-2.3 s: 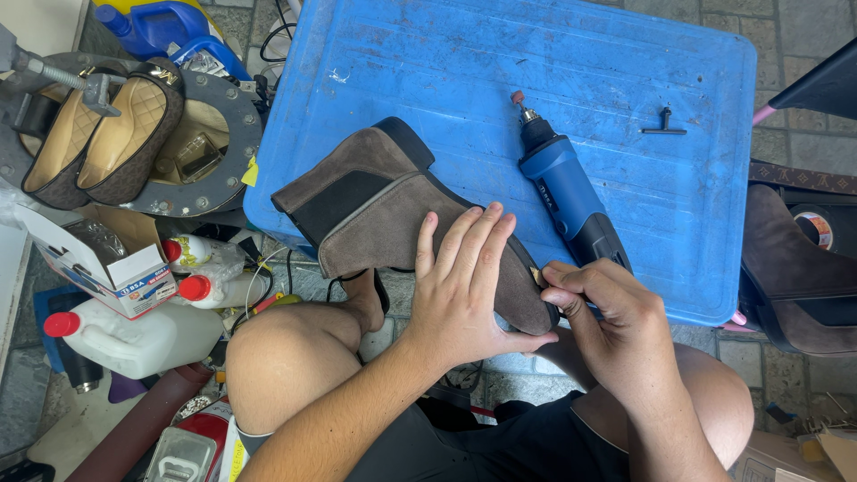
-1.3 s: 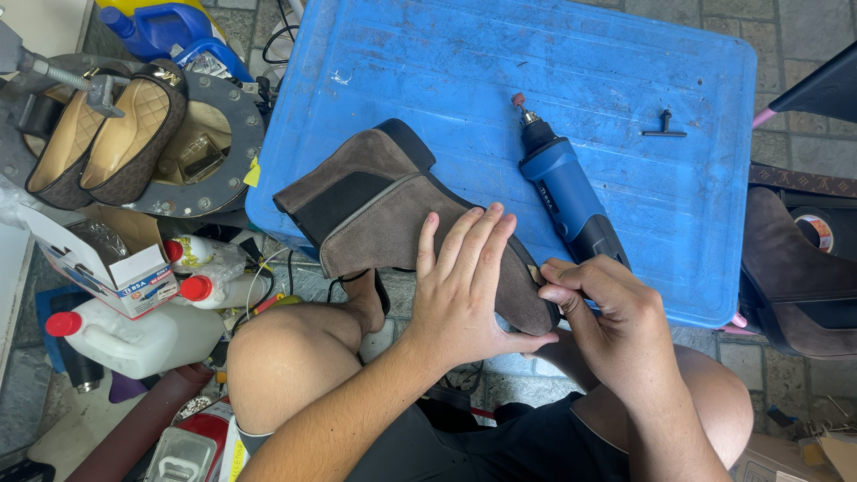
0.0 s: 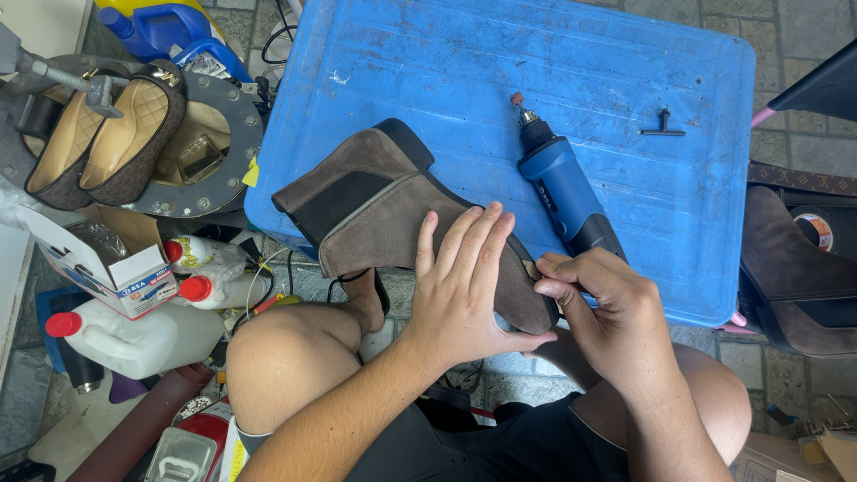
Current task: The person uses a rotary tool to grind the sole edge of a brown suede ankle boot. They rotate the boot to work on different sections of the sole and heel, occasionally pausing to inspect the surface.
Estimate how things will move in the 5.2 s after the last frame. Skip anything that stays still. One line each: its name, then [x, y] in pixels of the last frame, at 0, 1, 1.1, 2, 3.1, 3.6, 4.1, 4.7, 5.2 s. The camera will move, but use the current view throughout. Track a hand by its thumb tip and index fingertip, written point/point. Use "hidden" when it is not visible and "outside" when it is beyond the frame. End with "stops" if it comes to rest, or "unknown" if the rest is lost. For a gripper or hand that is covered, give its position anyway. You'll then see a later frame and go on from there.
small blade with yellow handle: [534, 270] [545, 273] [543, 273] [538, 274] [530, 257] [540, 249] [510, 227] hidden hidden
right hand: [541, 282]/[544, 278] [553, 285]/[554, 278] [554, 285]/[554, 278] [565, 280]/[558, 263] [546, 275]/[546, 266] [566, 243]/[557, 245] [530, 223]/[532, 221] [539, 233]/[537, 226] [540, 234]/[537, 232]

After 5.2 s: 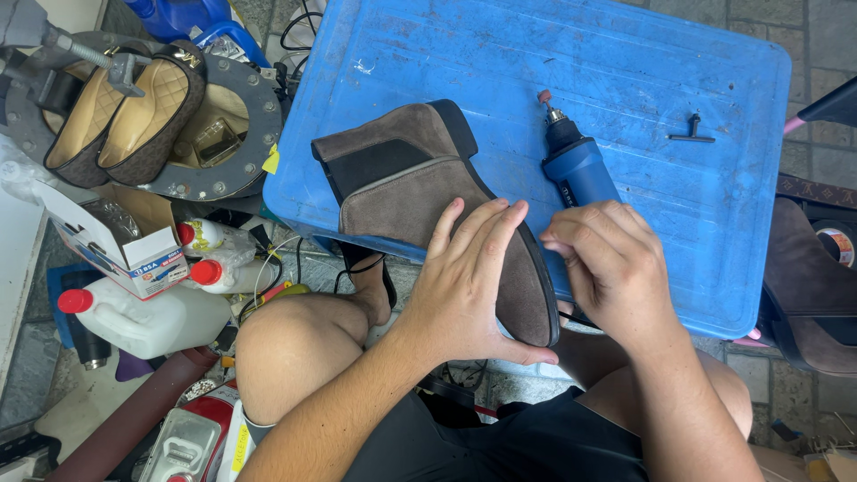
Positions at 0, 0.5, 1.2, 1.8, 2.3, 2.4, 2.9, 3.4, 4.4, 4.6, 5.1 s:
brown suede ankle boot: [430, 204] [430, 204] [467, 144] [468, 176] [468, 176] [468, 176] [468, 176] [458, 156] [502, 177] [500, 174] [495, 172]
blue and black rotary tool: [587, 186] [587, 186] [587, 186] [645, 225] [664, 262] [667, 265] [668, 273] [584, 330] [529, 333] [530, 332] [524, 325]
left hand: [556, 370]/[516, 205] [556, 366]/[512, 203] [477, 323]/[556, 222] [612, 343]/[583, 250] [601, 362]/[585, 298] [600, 364]/[585, 300] [578, 358]/[561, 303] [475, 195]/[406, 100] [503, 247]/[525, 198] [502, 251]/[524, 190] [499, 244]/[518, 185]
right hand: [555, 240]/[552, 238] [566, 263]/[558, 257] [626, 189]/[645, 166] [636, 222]/[620, 200] [694, 244]/[651, 229] [690, 252]/[652, 230] [691, 276]/[661, 222] [552, 351]/[576, 291] [501, 347]/[517, 302] stops

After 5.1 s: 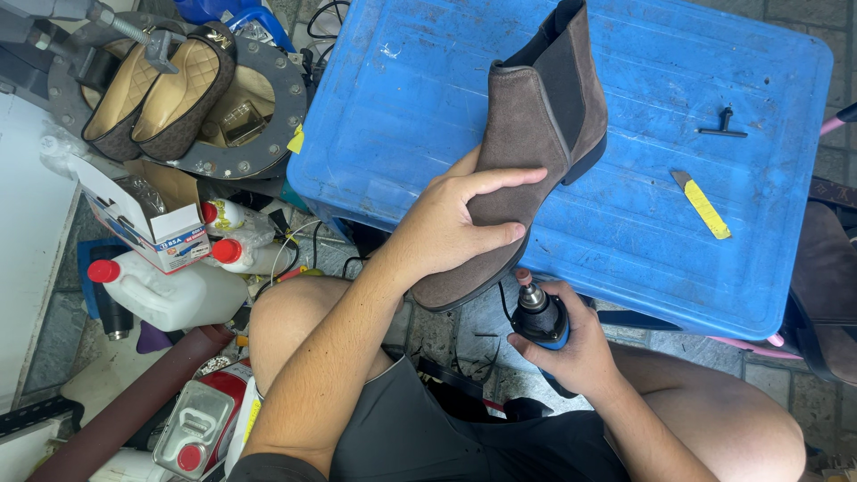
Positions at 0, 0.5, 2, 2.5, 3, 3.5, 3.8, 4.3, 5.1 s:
left hand: [521, 234]/[544, 173] [522, 235]/[544, 172] [521, 233]/[539, 168] [521, 232]/[539, 168] [522, 220]/[531, 155] stops

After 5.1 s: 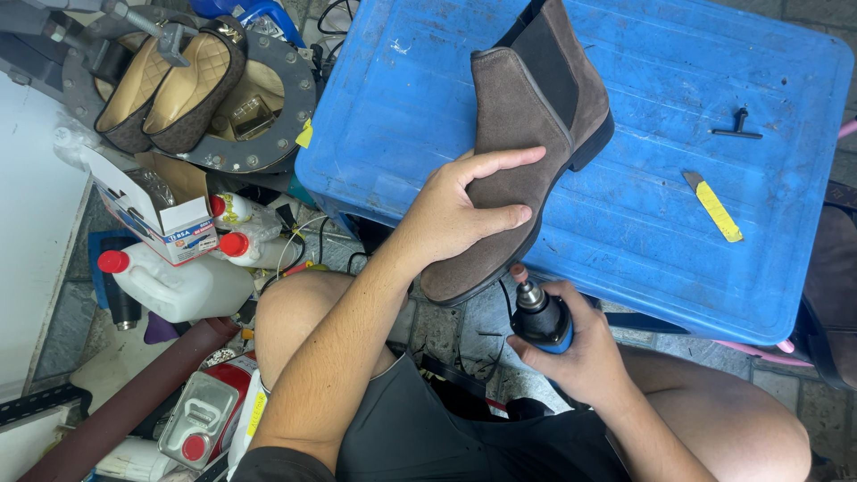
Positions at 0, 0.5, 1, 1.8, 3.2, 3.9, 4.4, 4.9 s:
blue and black rotary tool: [542, 323] [532, 332] [538, 327] [526, 337] [544, 333] [535, 338] [556, 339] [544, 338]
left hand: [529, 221]/[540, 154] [528, 217]/[539, 151] [529, 218]/[540, 153] [527, 217]/[538, 152] [536, 210]/[541, 144] [534, 210]/[540, 146] [538, 201]/[544, 138] [545, 206]/[550, 143]
right hand: [511, 347]/[532, 301] [501, 353]/[524, 303] [508, 351]/[530, 304] [497, 360]/[520, 310] [511, 354]/[532, 306] [503, 364]/[525, 310] [525, 359]/[546, 308] [513, 356]/[534, 308]

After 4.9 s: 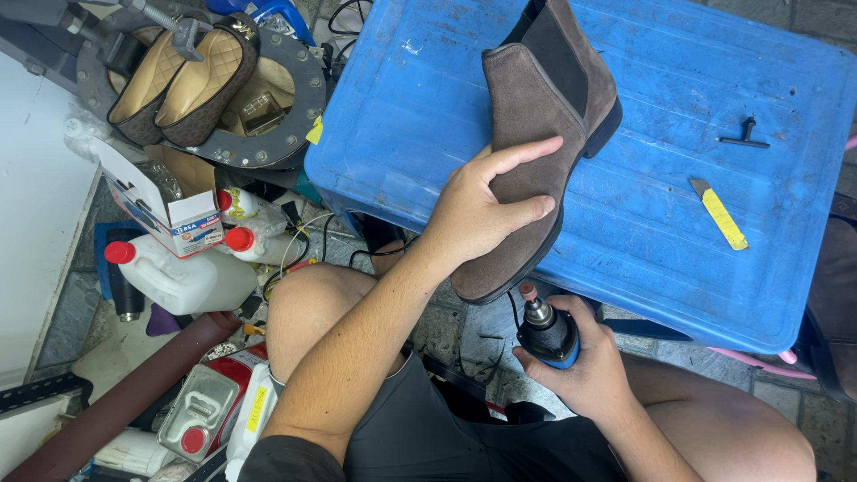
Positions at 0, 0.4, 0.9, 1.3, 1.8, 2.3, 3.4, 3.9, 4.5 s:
left hand: [555, 206]/[561, 143] [552, 206]/[559, 143] [552, 204]/[558, 142] [552, 205]/[558, 143] [552, 203]/[558, 141] [550, 203]/[555, 140] [532, 215]/[547, 149] [532, 229]/[558, 169] [534, 227]/[556, 164]
right hand: [519, 356]/[541, 309] [517, 354]/[540, 308] [511, 360]/[534, 310] [510, 362]/[533, 311] [511, 361]/[534, 309] [509, 359]/[531, 310] [527, 350]/[547, 305] [511, 345]/[532, 303] [510, 340]/[532, 299]

